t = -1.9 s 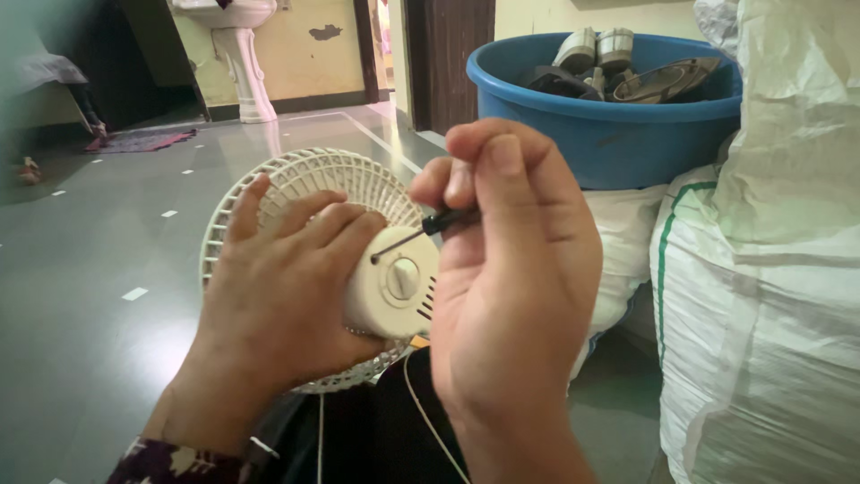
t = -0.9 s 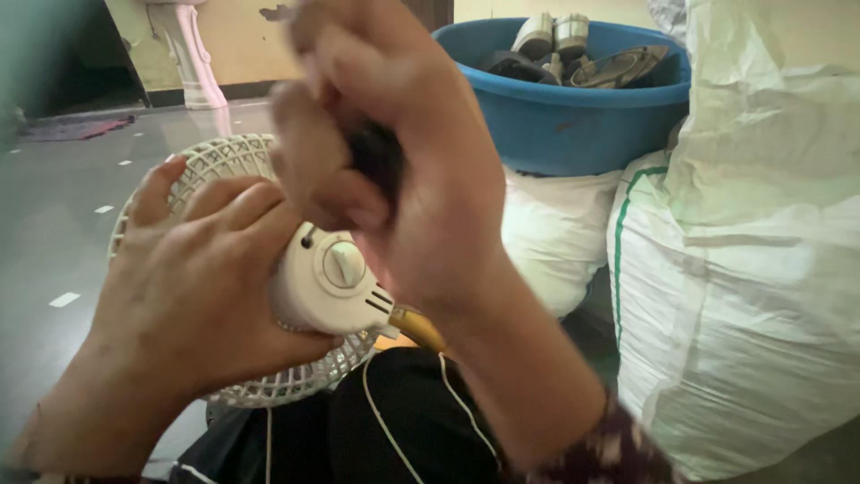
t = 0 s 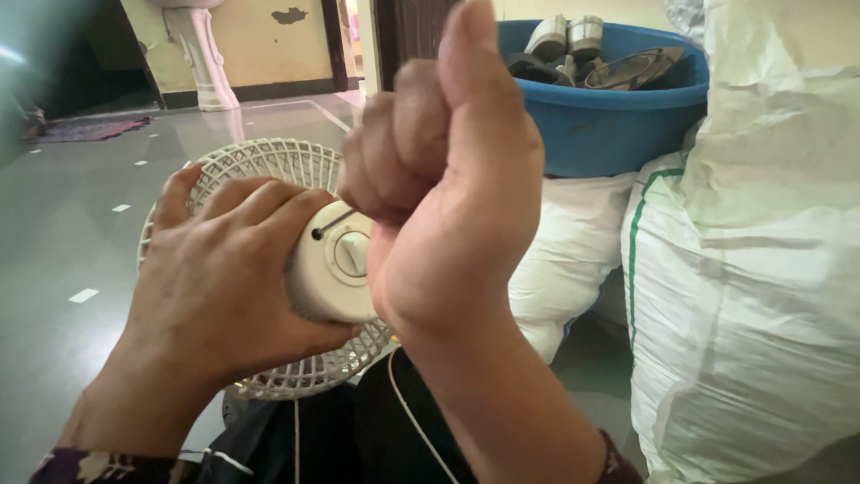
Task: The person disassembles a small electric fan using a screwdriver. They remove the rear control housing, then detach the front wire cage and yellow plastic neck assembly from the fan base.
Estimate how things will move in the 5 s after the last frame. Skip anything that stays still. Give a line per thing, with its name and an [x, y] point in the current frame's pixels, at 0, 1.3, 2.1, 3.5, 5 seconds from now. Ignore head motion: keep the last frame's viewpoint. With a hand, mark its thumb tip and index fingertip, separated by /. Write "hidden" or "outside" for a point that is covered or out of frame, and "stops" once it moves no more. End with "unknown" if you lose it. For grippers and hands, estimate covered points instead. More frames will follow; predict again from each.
small white fan with yellow clip: [302, 269] [296, 272] [306, 275] [308, 278] [317, 278]
black-handled screwdriver: [360, 208] [378, 204] [377, 112] [338, 150] [426, 258]
left hand: [357, 328]/[332, 197] [356, 317]/[309, 185] [353, 332]/[312, 186] [377, 318]/[309, 205] [343, 243]/[314, 203]
right hand: [495, 20]/[465, 187] [519, 18]/[477, 168] [420, 9]/[403, 107] outside/[395, 97] [415, 260]/[418, 260]

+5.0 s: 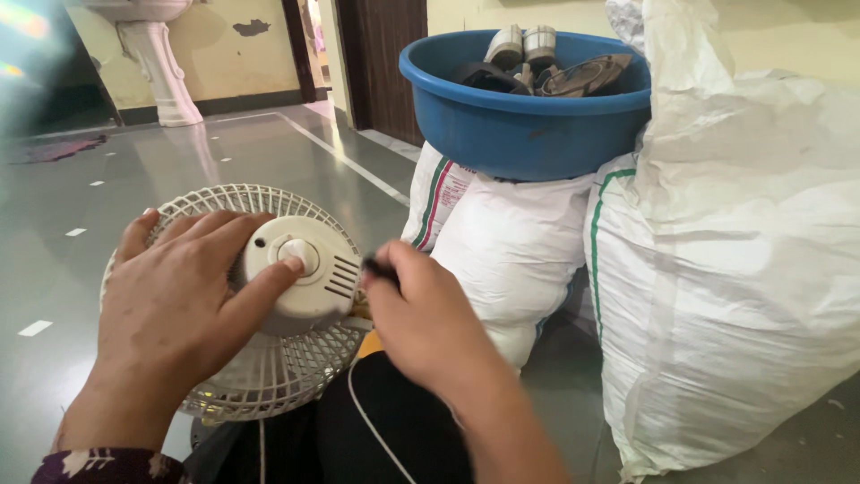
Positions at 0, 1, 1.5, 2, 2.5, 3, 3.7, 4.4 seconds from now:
small white fan with yellow clip: [266, 296] [252, 296] [246, 295] [246, 294] [240, 296] [235, 296] [231, 297] [238, 295]
black-handled screwdriver: [374, 270] [272, 246] [407, 248] [402, 230] [365, 241] [370, 238] [377, 227] [368, 229]
left hand: [289, 260]/[261, 222] [238, 242]/[255, 223] [223, 231]/[215, 222] [218, 232]/[212, 222] [216, 237]/[201, 224] [257, 268]/[194, 224] [302, 331]/[201, 226] [303, 328]/[201, 224]
right hand: [362, 273]/[367, 272] [275, 262]/[277, 237] [402, 246]/[408, 243] [402, 189]/[415, 230] [359, 199]/[383, 236] [351, 211]/[380, 232] [366, 223]/[375, 219] [343, 231]/[353, 233]

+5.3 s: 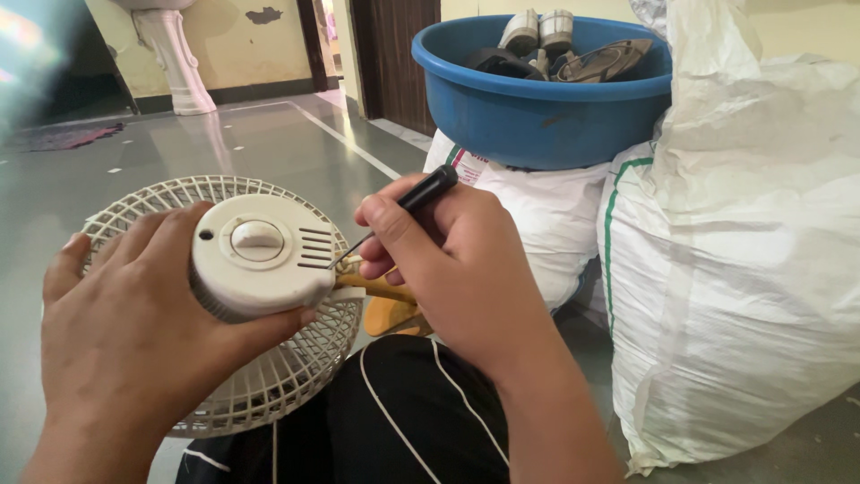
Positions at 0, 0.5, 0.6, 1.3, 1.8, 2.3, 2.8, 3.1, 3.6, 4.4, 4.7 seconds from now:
small white fan with yellow clip: [242, 289] [240, 288] [239, 288] [248, 287] [250, 286] [249, 287] [246, 287] [247, 284] [249, 285] [253, 247] [237, 205]
black-handled screwdriver: [392, 219] [408, 235] [408, 243] [409, 210] [405, 224] [424, 215] [420, 212] [408, 212] [407, 208] [496, 194] [397, 221]
left hand: [308, 317]/[207, 218] [306, 315]/[200, 219] [306, 315]/[199, 221] [320, 318]/[215, 211] [322, 313]/[218, 211] [319, 315]/[218, 214] [318, 314]/[214, 216] [320, 316]/[216, 211] [316, 315]/[214, 217] [271, 253]/[173, 195] [178, 191]/[178, 210]
right hand: [376, 204]/[364, 221] [420, 219]/[393, 233] [420, 227]/[390, 234] [399, 173]/[377, 219] [396, 189]/[377, 231] [435, 167]/[397, 226] [433, 164]/[394, 221] [410, 163]/[377, 219] [390, 173]/[370, 226] [487, 159]/[441, 159] [375, 216]/[355, 205]

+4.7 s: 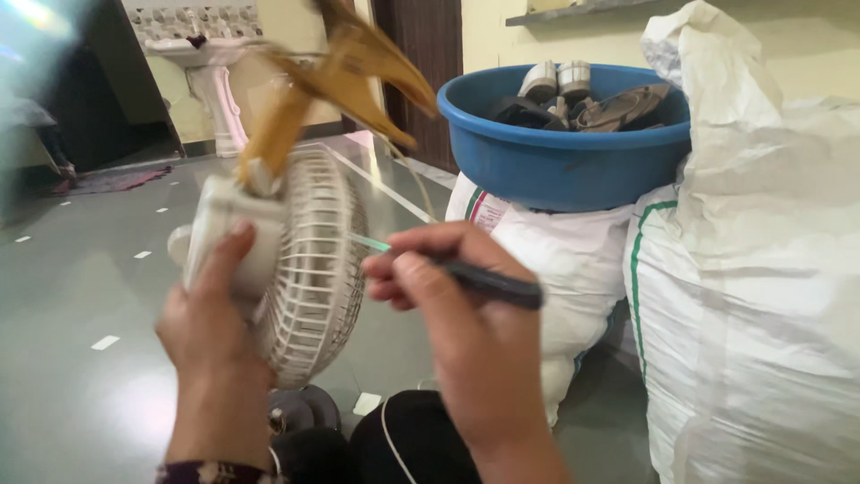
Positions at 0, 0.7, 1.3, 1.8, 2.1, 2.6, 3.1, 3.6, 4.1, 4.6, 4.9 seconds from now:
small white fan with yellow clip: [282, 242] [248, 285] [284, 267] [341, 340] [378, 335] [350, 335] [312, 335] [334, 371] [334, 375] [329, 389] [338, 419]
black-handled screwdriver: [437, 265] [326, 310] [422, 297] [434, 305] [442, 324] [405, 292] [384, 314] [398, 355] [420, 359] [361, 356] [364, 388]
left hand: [233, 230]/[229, 245] [245, 305]/[284, 304] [236, 305]/[270, 279] [344, 226]/[320, 217] [417, 333]/[374, 309] [347, 353]/[331, 284] [335, 359]/[359, 319] [358, 418]/[380, 382] [365, 391]/[339, 354] [341, 408]/[302, 369] [348, 429]/[317, 403]
right hand: [416, 260]/[397, 248] [298, 305]/[283, 323] [415, 254]/[414, 226] [416, 279]/[408, 261] [426, 308]/[423, 287] [380, 266]/[363, 270] [366, 306]/[362, 322] [390, 353]/[391, 339] [407, 348]/[411, 357] [343, 351]/[351, 358] [356, 379]/[363, 382]

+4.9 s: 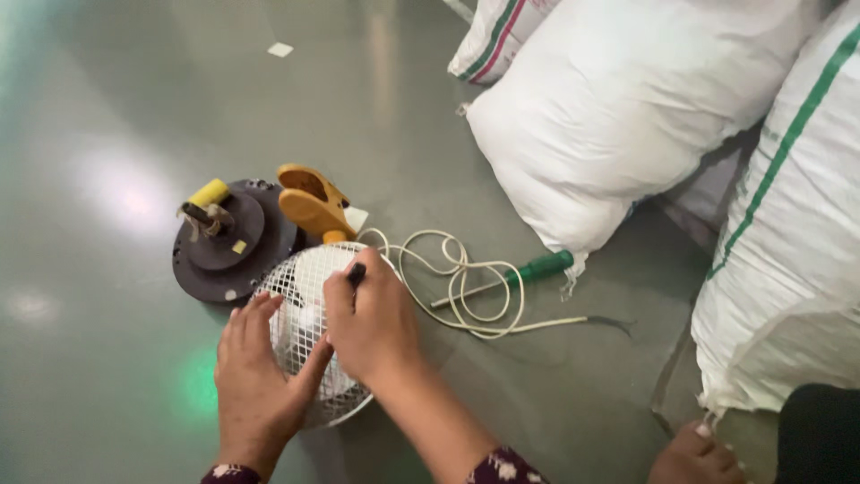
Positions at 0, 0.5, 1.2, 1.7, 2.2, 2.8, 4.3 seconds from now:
small white fan with yellow clip: [312, 325] [323, 344] [324, 342] [328, 339] [329, 341] [345, 344] [336, 344]
black-handled screwdriver: [353, 285] [346, 273] [339, 268] [364, 250] [370, 273] [404, 297] [340, 287]
left hand: [329, 341]/[276, 298] [353, 348]/[289, 308] [361, 353]/[301, 308] [362, 345]/[299, 305] [344, 339]/[301, 305] [354, 355]/[312, 310] [352, 357]/[306, 310]
right hand: [338, 271]/[353, 274] [341, 272]/[337, 252] [315, 255]/[325, 264] [341, 236]/[342, 246] [356, 262]/[362, 270] [421, 266]/[404, 287] [332, 290]/[338, 287]

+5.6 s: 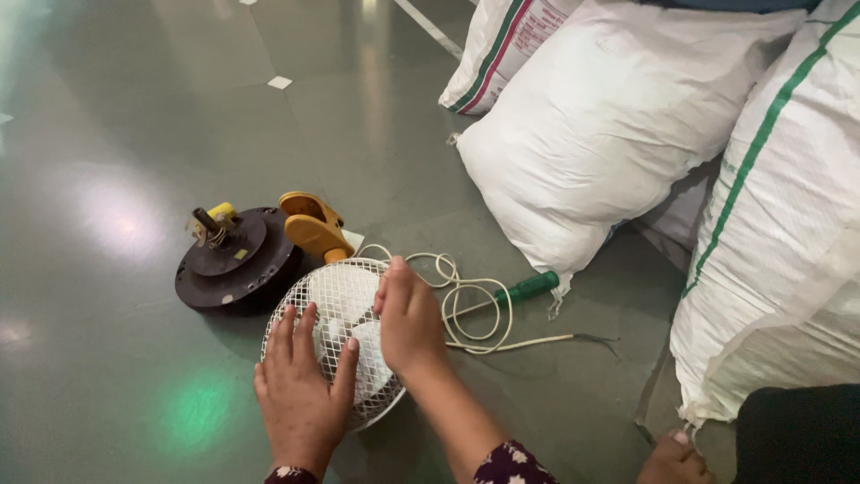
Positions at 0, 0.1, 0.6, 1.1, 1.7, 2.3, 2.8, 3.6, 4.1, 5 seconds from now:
black-handled screwdriver: [387, 307] [384, 311] [352, 330] [373, 308] [368, 312] [371, 297] [372, 304] [372, 327] [373, 309] [353, 306]
left hand: [354, 345]/[308, 309] [352, 345]/[306, 309] [318, 310]/[260, 281] [328, 308]/[290, 292] [332, 311]/[294, 293] [334, 314]/[295, 293] [335, 314]/[296, 294] [336, 315]/[296, 294] [335, 316]/[295, 295] [310, 318]/[280, 310]
right hand: [397, 252]/[381, 302] [405, 257]/[383, 303] [356, 287]/[340, 322] [386, 239]/[367, 295] [375, 260]/[360, 312] [353, 257]/[360, 289] [364, 257]/[358, 296] [371, 257]/[354, 279] [398, 219]/[379, 265] [361, 236]/[347, 285]

